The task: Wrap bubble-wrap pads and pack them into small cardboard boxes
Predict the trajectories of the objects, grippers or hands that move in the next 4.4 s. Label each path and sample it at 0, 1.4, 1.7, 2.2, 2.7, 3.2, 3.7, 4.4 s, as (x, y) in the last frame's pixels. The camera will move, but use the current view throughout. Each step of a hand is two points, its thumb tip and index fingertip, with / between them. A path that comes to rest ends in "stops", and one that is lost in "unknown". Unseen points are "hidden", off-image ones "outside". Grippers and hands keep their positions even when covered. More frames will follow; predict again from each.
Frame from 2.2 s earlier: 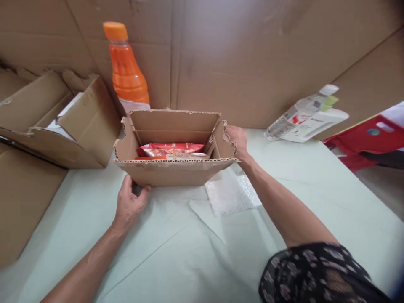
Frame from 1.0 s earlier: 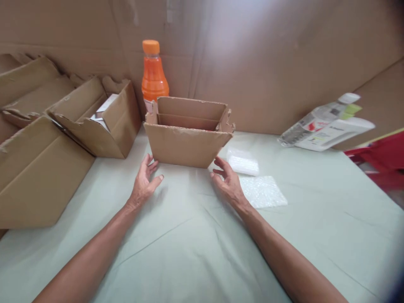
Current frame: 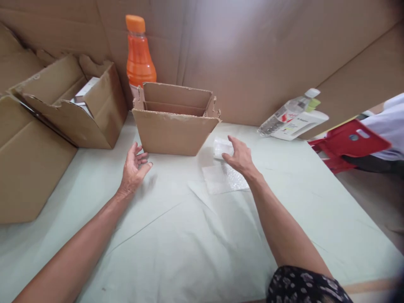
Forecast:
long bubble-wrap strip: (223, 150) (178, 199) (164, 220) (168, 223) (171, 206) (172, 206) (176, 213) (175, 219)
flat rectangular bubble-wrap pad: (225, 178) (225, 178) (222, 177) (226, 166) (227, 162) stops
left hand: (151, 163)/(137, 142) (151, 226)/(170, 202) (132, 275)/(153, 266) (146, 288)/(162, 279) (154, 234)/(155, 211) (151, 258)/(163, 244) (156, 242)/(163, 236) (158, 234)/(164, 220)
right hand: (223, 154)/(223, 141) (197, 177)/(192, 171) (219, 178)/(220, 168) (216, 173)/(215, 162) (186, 233)/(179, 212) (185, 236)/(181, 219) (185, 251)/(180, 234) (184, 252)/(181, 234)

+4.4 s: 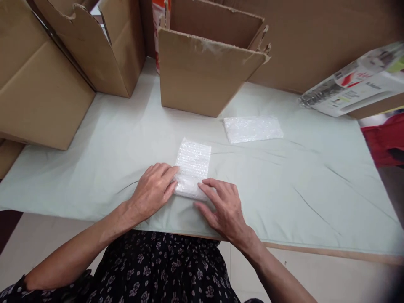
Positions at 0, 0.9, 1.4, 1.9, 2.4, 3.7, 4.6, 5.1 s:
small cardboard box with snack packets: (208, 61) (208, 61) (208, 61) (214, 62) (178, 141) (220, 119) (55, 94) (55, 94)
long bubble-wrap strip: (191, 170) (181, 187) (198, 178) (214, 183) (262, 118) hidden hidden hidden
flat rectangular bubble-wrap pad: (253, 129) (253, 129) (253, 129) (253, 129) (253, 129) (253, 129) (253, 129) (274, 127)
left hand: (174, 180)/(181, 170) (170, 192)/(162, 166) (177, 155)/(180, 128) (185, 66)/(193, 69) (136, 176)/(151, 176) (168, 169)/(155, 138) (109, 168)/(84, 152) (161, 138)/(166, 129)
right hand: (197, 197)/(195, 183) (193, 195)/(188, 185) (205, 185)/(202, 181) (223, 186)/(219, 182) (262, 138)/(249, 127) (235, 152)/(235, 150) (125, 138)/(119, 117) (251, 125)/(248, 125)

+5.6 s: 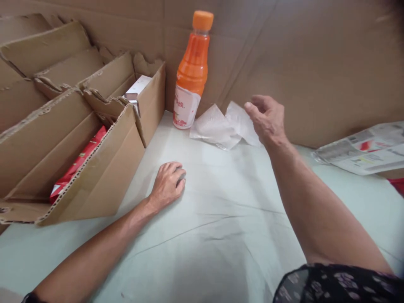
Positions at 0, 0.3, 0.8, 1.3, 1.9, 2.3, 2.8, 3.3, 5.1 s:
flat rectangular bubble-wrap pad: (266, 154) (250, 131) hidden hidden hidden hidden hidden hidden hidden
large folded bubble-wrap sheet: (213, 125) (209, 125) (243, 113) (231, 115) (232, 133) (239, 133) stops
thin bubble-wrap sheet: hidden hidden (204, 130) (204, 130) (204, 130) (204, 130) (210, 124) (204, 132) (204, 132)
left hand: (181, 179)/(186, 175) (180, 178)/(186, 175) (180, 178)/(185, 175) (180, 177)/(186, 175) (180, 177)/(186, 175) (180, 177)/(186, 175) (180, 177)/(186, 175) (180, 178)/(186, 175) (161, 225)/(172, 220)

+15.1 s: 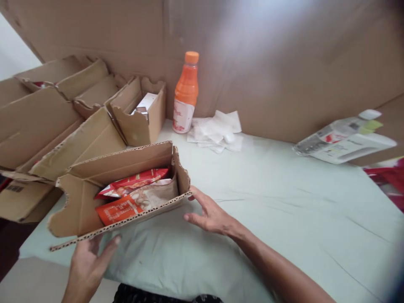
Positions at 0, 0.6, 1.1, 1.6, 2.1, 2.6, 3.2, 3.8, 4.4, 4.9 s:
small cardboard box with snack packets: (126, 198) (222, 159) (220, 159) (218, 158) (216, 158) (225, 145) stops
large folded bubble-wrap sheet: (224, 124) (224, 124) (224, 124) (224, 124) (224, 124) (224, 124) (224, 124) (245, 111) (308, 238) (240, 231)
left hand: (116, 232)/(100, 214) (191, 182)/(185, 170) (188, 181)/(183, 175) (187, 181)/(184, 176) (187, 181)/(181, 174) (190, 183)/(182, 162) (201, 232)/(212, 210) unknown
right hand: (185, 216)/(179, 185) (242, 194)/(240, 180) (238, 126)/(236, 125) (296, 192)/(291, 188) (242, 198)/(243, 177) (237, 187)/(244, 168) (272, 223)/(261, 214) (262, 114)/(259, 116) (312, 225)/(302, 227) (271, 245)/(274, 250)

